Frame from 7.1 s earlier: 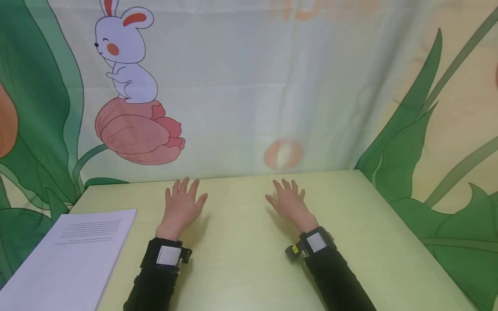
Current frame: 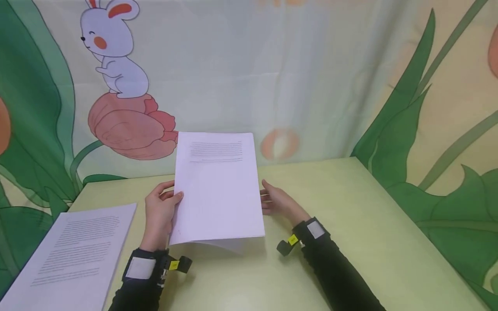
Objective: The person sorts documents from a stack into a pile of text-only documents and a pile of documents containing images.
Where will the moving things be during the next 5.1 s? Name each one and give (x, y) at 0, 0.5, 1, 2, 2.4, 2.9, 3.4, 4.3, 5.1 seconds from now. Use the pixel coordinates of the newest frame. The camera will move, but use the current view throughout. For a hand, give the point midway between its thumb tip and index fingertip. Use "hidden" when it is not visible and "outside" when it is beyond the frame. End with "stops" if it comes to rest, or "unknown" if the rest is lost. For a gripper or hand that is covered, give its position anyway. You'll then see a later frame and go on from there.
white document with one short paragraph: (217, 184) (240, 178) (235, 180) (279, 207) (291, 212) (294, 215) stops
left hand: (181, 186) (202, 180) (199, 181) (243, 205) (257, 212) (262, 216) (267, 217) (273, 223) (176, 199)

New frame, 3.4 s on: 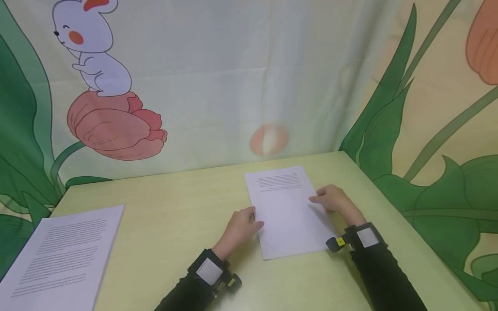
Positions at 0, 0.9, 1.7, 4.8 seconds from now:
left hand: (258, 214) (264, 219) (165, 200) unknown
right hand: (311, 195) (292, 203) (293, 203) unknown

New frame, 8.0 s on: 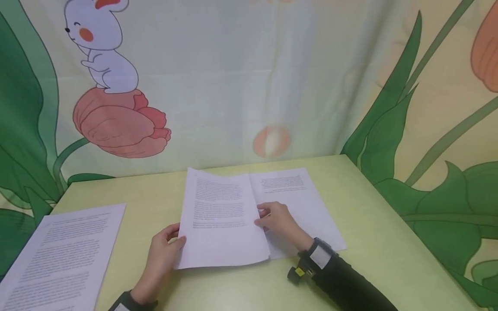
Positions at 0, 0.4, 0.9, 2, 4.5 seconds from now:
left hand: (185, 227) (188, 232) (188, 231) (200, 243) unknown
right hand: (256, 212) (256, 215) (257, 218) (240, 235) unknown

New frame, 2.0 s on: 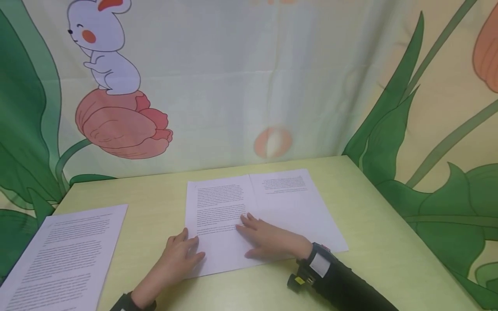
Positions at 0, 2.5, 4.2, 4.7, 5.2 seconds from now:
white document with full-page text: (62, 262) (62, 262) hidden hidden (105, 223)

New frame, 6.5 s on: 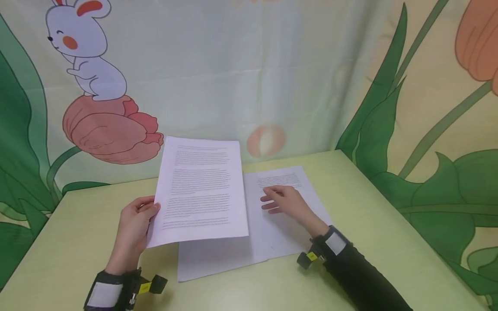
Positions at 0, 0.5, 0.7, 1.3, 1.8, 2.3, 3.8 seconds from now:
white document with full-page text: (199, 190) (234, 183) (248, 183) (278, 199) (289, 204) (288, 207) (287, 209)
left hand: (160, 197) (195, 191) (209, 191) (245, 203) (258, 209) (258, 215) (264, 224)
right hand: (261, 189) (270, 185) (278, 184) (302, 187) (311, 189) (313, 193) (315, 223)

